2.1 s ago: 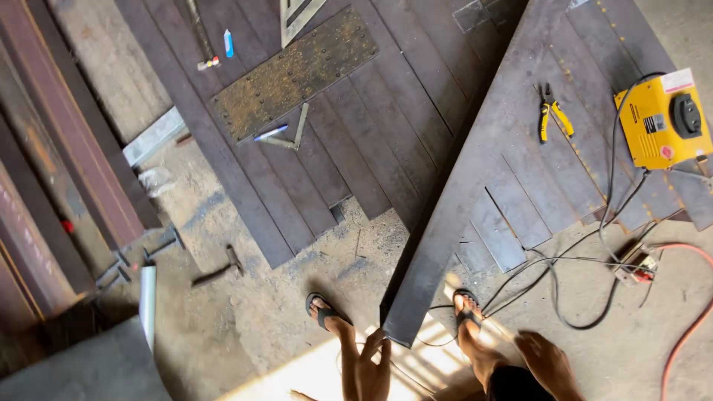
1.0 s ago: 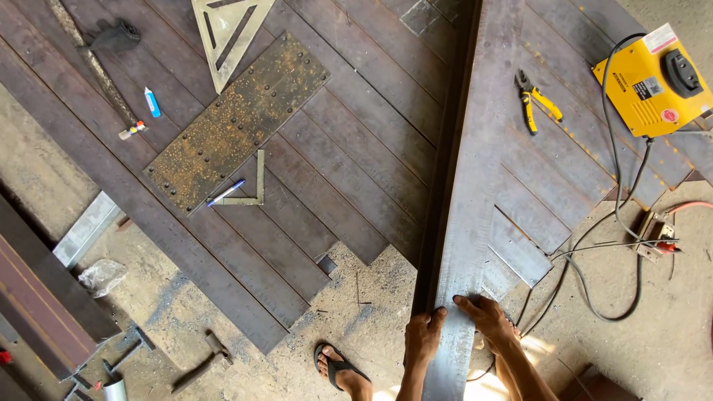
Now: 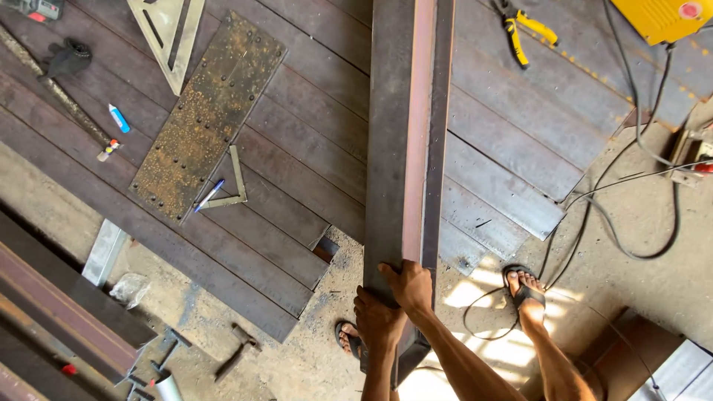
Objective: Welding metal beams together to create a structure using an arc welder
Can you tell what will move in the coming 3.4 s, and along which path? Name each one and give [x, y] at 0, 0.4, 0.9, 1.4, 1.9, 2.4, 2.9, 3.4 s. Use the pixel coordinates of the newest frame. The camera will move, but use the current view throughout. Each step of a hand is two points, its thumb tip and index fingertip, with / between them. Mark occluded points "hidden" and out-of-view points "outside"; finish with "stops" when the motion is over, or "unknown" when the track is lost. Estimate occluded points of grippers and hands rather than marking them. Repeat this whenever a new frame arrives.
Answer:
long steel I-beam with end plate: [408, 156] [409, 167] [406, 157] [406, 160] [408, 156] [407, 184] [393, 171] [356, 160]
left hand: [405, 300]/[362, 290] [399, 308]/[380, 297] [392, 303]/[382, 294] [391, 296]/[382, 288] [390, 284]/[389, 276] [387, 280]/[384, 289] [372, 272]/[359, 279] [362, 296]/[373, 315]
right hand: [380, 266]/[394, 282] [441, 279]/[457, 291] [442, 290]/[460, 304] [449, 296]/[467, 310] [459, 300]/[472, 315] [460, 286]/[458, 294] [459, 310]/[452, 317] [405, 320]/[407, 332]

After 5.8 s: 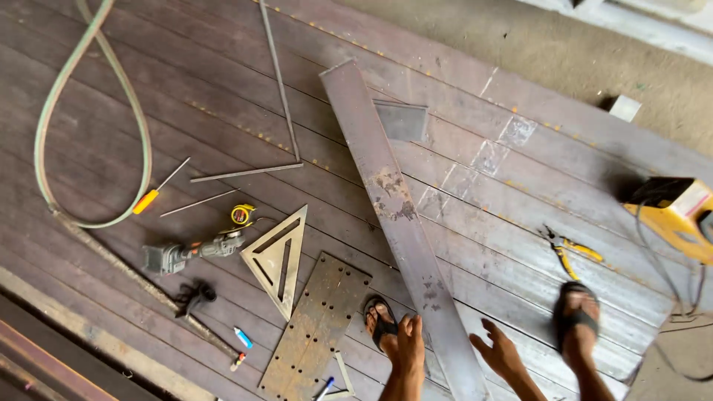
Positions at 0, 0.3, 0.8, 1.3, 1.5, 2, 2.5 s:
long steel I-beam with end plate: [410, 245] [405, 230] [460, 222] [491, 217] [478, 218] [467, 241] [467, 241]
left hand: [419, 316]/[415, 316] [423, 311]/[424, 318] [486, 316]/[480, 313] [505, 303]/[504, 297] [498, 302]/[496, 295] [461, 358]/[448, 336] outside/[262, 386]
right hand: [474, 337]/[484, 322] [455, 328]/[456, 319] [506, 337]/[509, 325] [520, 328]/[528, 325] [515, 326]/[520, 320] outside outside

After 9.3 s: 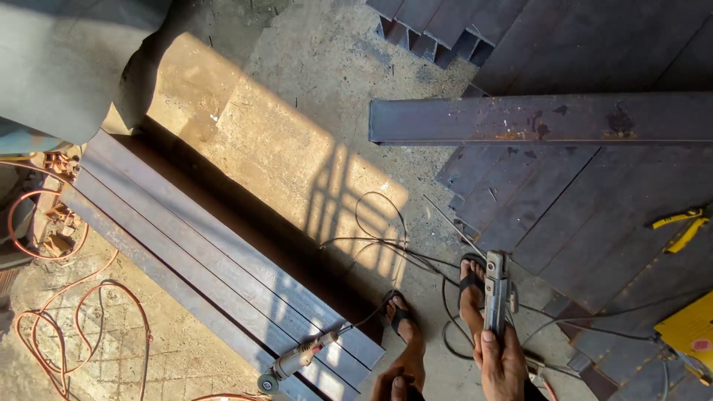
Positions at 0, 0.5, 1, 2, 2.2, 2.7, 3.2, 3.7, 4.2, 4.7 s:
welding electrode holder with rod: [495, 295] [432, 211] [422, 201] [423, 195] [428, 199] [421, 196] stops
left hand: [386, 365]/[401, 373] [346, 193]/[354, 191] [341, 219]/[340, 210] [411, 223]/[410, 219] [419, 228]/[423, 224] [412, 229]/[415, 219] stops
right hand: [489, 330]/[482, 334] [426, 232]/[425, 225] [415, 220]/[414, 212] [421, 216]/[418, 208] [426, 215]/[426, 206] [418, 213]/[414, 207] [416, 212]/[414, 203] [417, 211]/[413, 207] [417, 211]/[414, 204] [416, 211]/[415, 201]

